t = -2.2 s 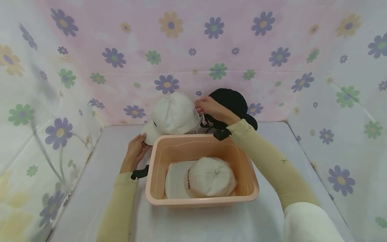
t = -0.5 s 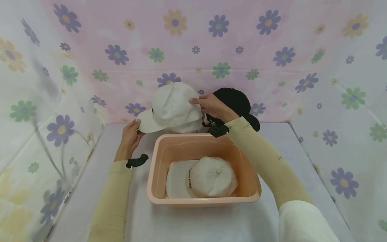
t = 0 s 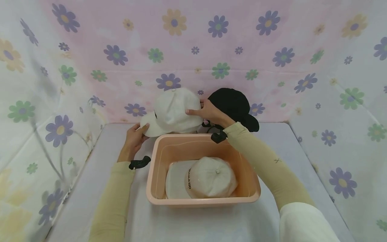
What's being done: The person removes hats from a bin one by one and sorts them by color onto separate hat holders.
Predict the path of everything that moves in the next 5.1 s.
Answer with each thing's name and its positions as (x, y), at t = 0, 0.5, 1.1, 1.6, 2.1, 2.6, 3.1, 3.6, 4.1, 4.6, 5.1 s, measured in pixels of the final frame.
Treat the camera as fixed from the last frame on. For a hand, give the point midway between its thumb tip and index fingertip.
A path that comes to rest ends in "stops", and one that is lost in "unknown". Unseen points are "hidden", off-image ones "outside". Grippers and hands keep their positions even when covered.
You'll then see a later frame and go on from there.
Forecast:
left hand: (143, 123) (145, 127) (149, 130) (148, 136) (133, 128) (133, 109) (167, 112) (197, 133) (212, 155) (212, 167) (217, 172)
right hand: (185, 109) (186, 115) (187, 117) (187, 116) (193, 118) (223, 130) (233, 155) (233, 168) (233, 174) stops

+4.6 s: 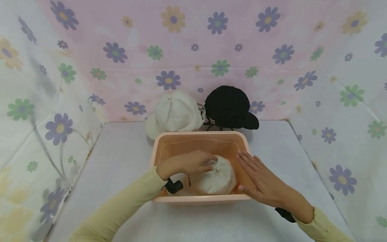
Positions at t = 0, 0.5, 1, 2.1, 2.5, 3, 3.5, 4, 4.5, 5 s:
white baseball cap with dark lettering: (207, 178) (207, 178) (206, 180) (207, 180) (207, 180) (207, 179) (207, 177) (209, 172) (211, 169) (206, 165)
left hand: (212, 165) (216, 170) (221, 170) (220, 174) (218, 171) (217, 169) (211, 171) (213, 159) (212, 153) (205, 143)

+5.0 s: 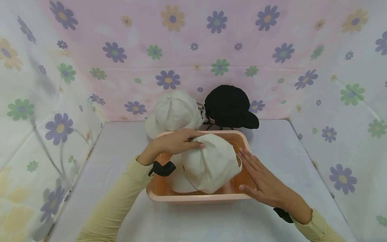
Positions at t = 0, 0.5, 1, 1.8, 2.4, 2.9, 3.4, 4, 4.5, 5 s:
white baseball cap with dark lettering: (205, 165) (197, 150) (188, 130) (174, 103) (175, 108) stops
left hand: (205, 142) (194, 129) (182, 108) (167, 77) (174, 87) (176, 92) (173, 90) (164, 86) (155, 89) (141, 101)
right hand: (234, 169) (235, 170) (234, 169) (234, 170) (235, 170) (235, 170) (234, 169) (234, 169) (235, 169) (230, 162)

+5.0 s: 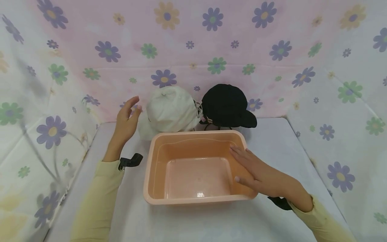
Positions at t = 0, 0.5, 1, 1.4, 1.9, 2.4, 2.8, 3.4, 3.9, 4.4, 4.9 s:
white baseball cap with dark lettering: (169, 111) (169, 111) (169, 111) (168, 111) (168, 110) (168, 100) (169, 104) (170, 111) stops
left hand: (136, 102) (128, 117) (134, 131) (134, 129) (137, 121) (137, 113) (138, 115) (141, 122) (144, 124) stops
right hand: (227, 162) (206, 117) (193, 95) (190, 97) (187, 98) (187, 83) (186, 92) (183, 103) (185, 108) (185, 109) (185, 112)

